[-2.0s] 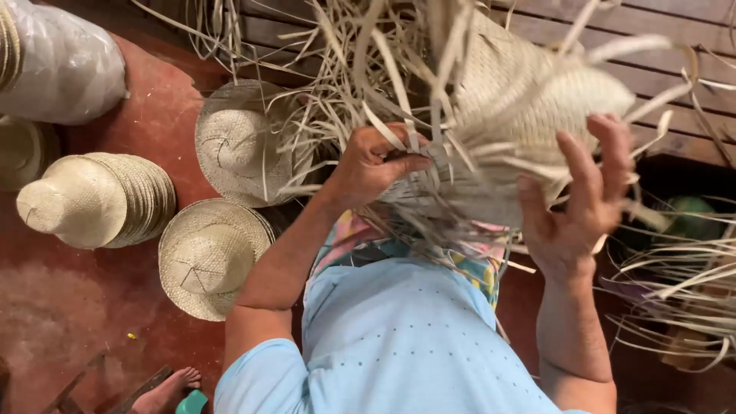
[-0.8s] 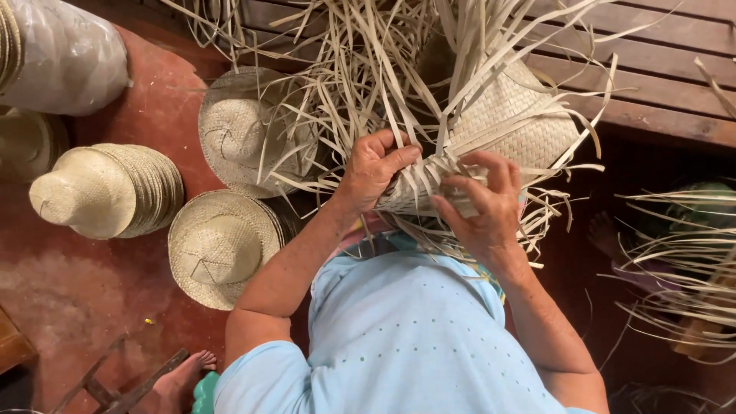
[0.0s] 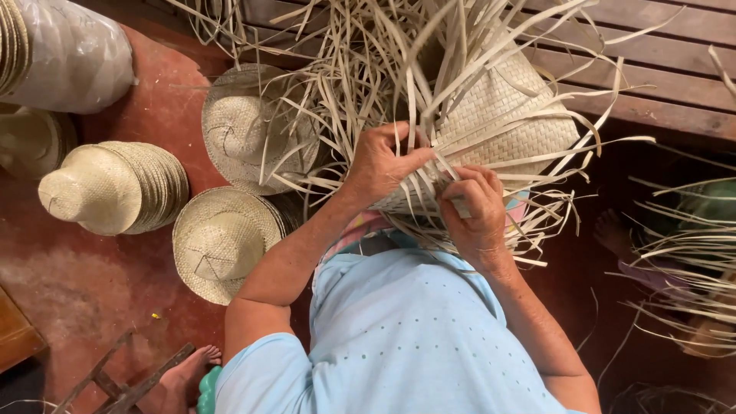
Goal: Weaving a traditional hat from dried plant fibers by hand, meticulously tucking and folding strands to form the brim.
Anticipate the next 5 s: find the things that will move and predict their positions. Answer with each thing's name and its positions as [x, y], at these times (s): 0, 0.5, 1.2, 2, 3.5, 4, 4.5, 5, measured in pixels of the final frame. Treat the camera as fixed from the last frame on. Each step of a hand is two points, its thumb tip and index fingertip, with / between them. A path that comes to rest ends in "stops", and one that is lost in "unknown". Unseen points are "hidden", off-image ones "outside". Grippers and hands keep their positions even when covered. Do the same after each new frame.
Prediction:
partly woven straw hat with loose strands: [478, 136] [476, 133] [479, 133] [476, 139] [482, 137] [484, 133] [490, 130] [490, 126]
left hand: [438, 147]/[428, 146] [297, 51]/[297, 57] [439, 161]/[423, 169] [409, 145]/[414, 167] [416, 158]/[379, 179] [414, 157]/[374, 173] [431, 187]/[395, 190] [425, 179]/[379, 184]
right hand: [442, 194]/[447, 196] [460, 196]/[449, 197] [460, 186]/[456, 184] [453, 191]/[455, 183] [451, 168]/[451, 165] [454, 156]/[457, 158] stops

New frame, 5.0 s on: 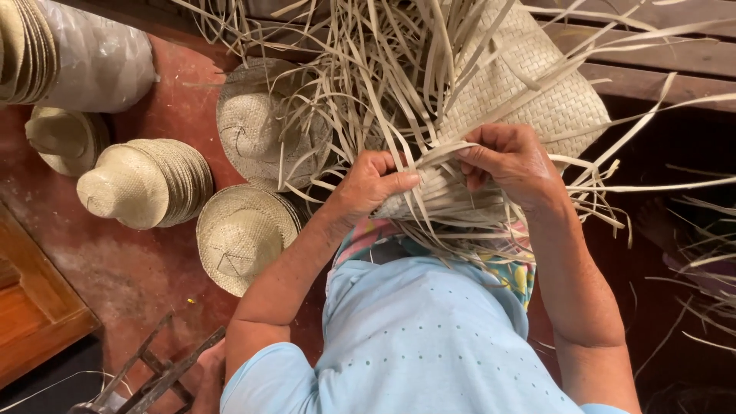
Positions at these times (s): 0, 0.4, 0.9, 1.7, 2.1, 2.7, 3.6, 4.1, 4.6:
left hand: [424, 183]/[374, 190] [415, 177]/[380, 192] [418, 173]/[369, 187] [423, 186]/[409, 190] [413, 196]/[400, 196] [415, 202]/[390, 202] [401, 162]/[382, 191] [398, 160]/[390, 185] [396, 161]/[384, 186]
right hand: [454, 151]/[458, 152] [457, 152]/[461, 154] [452, 152]/[456, 154] [451, 158]/[457, 159] [450, 154]/[454, 156] [449, 151]/[454, 154] [451, 152]/[455, 154] [452, 201]/[458, 169] [459, 140]/[459, 132]

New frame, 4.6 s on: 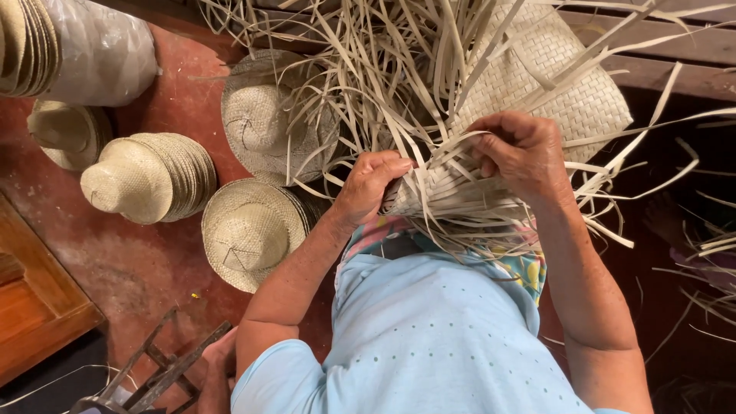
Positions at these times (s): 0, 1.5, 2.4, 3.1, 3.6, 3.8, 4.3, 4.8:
partly woven straw hat with loose strands: [506, 117] [507, 121] [507, 123] [502, 129] [500, 128] [500, 127] [504, 129] [492, 131]
left hand: [407, 158]/[394, 183] [415, 159]/[390, 184] [427, 173]/[434, 163] [440, 154]/[435, 161] [442, 144]/[410, 170] [440, 154]/[428, 161] [402, 128]/[397, 163] [417, 192]/[413, 183]
right hand: [472, 137]/[473, 129] [576, 183]/[558, 129] outside [460, 173]/[449, 159] [430, 181]/[440, 173] [456, 197]/[466, 195] [624, 206]/[655, 204] [448, 214]/[441, 218]

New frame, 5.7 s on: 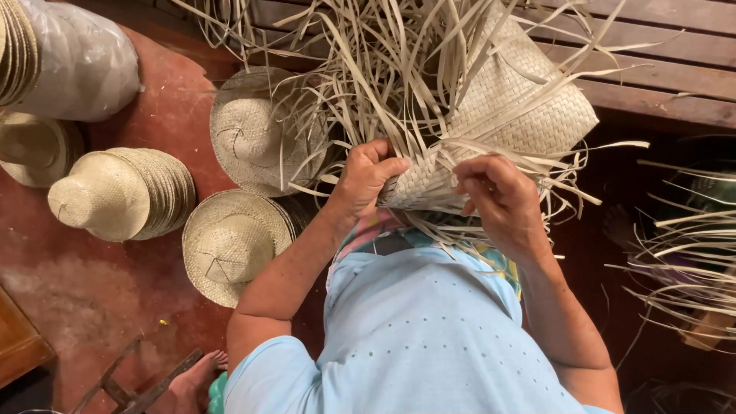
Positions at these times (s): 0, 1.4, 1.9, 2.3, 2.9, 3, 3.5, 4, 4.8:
left hand: [419, 154]/[402, 168] [424, 152]/[395, 169] [425, 150]/[416, 158] [426, 141]/[421, 161] [434, 162]/[426, 160] [436, 162]/[428, 157] [421, 156]/[421, 169] [428, 154]/[426, 172] [429, 180]/[424, 169]
right hand: [465, 180]/[456, 171] [466, 173]/[465, 167] [437, 176]/[434, 155] [413, 195]/[424, 188] [567, 222]/[600, 220] [597, 224]/[651, 213] [462, 189]/[461, 186] [458, 196]/[459, 196] [481, 149]/[486, 151]

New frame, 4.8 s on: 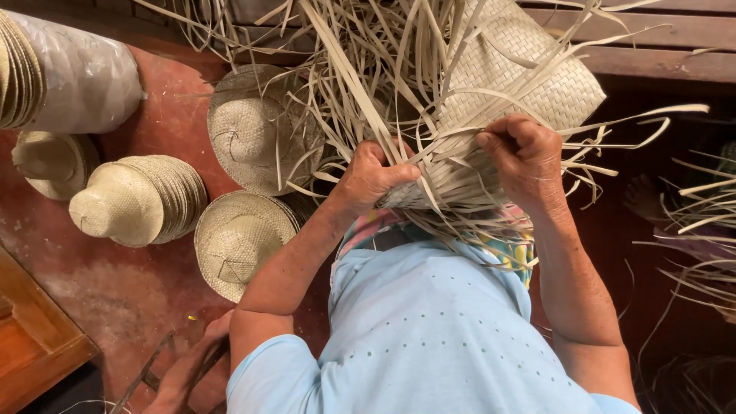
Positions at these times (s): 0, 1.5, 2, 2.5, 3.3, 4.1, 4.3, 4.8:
left hand: [422, 174]/[417, 163] [406, 168]/[399, 162] [408, 162]/[402, 162] [417, 161]/[421, 141] [388, 154]/[383, 156] [401, 182]/[389, 174] [402, 180]/[387, 181] [400, 184]/[391, 174]
right hand: [476, 137]/[481, 139] [444, 158]/[442, 157] [452, 176]/[462, 178] [450, 197]/[479, 164] [443, 201]/[441, 198] [431, 156]/[420, 153] [440, 137]/[438, 135] outside

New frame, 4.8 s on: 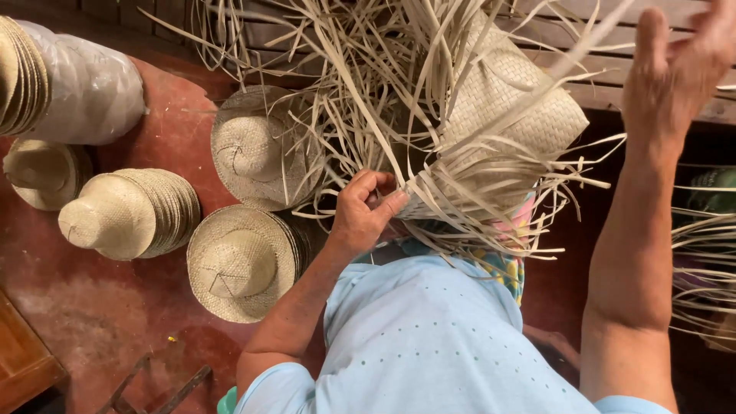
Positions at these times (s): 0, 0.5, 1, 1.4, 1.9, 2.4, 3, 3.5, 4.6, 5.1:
left hand: [404, 193]/[396, 184] [352, 152]/[338, 155] [435, 156]/[440, 131] [424, 164]/[427, 155] [432, 144]/[439, 149] [239, 65]/[177, 5] [405, 197]/[395, 190] [405, 190]/[398, 184] [403, 171]/[399, 172] [404, 169]/[398, 172]
right hand: [658, 18]/[695, 2] [444, 188]/[449, 184] [442, 190]/[446, 186] [442, 191]/[447, 187] [442, 188]/[443, 189] [448, 193]/[441, 188] [449, 224]/[445, 226] unknown

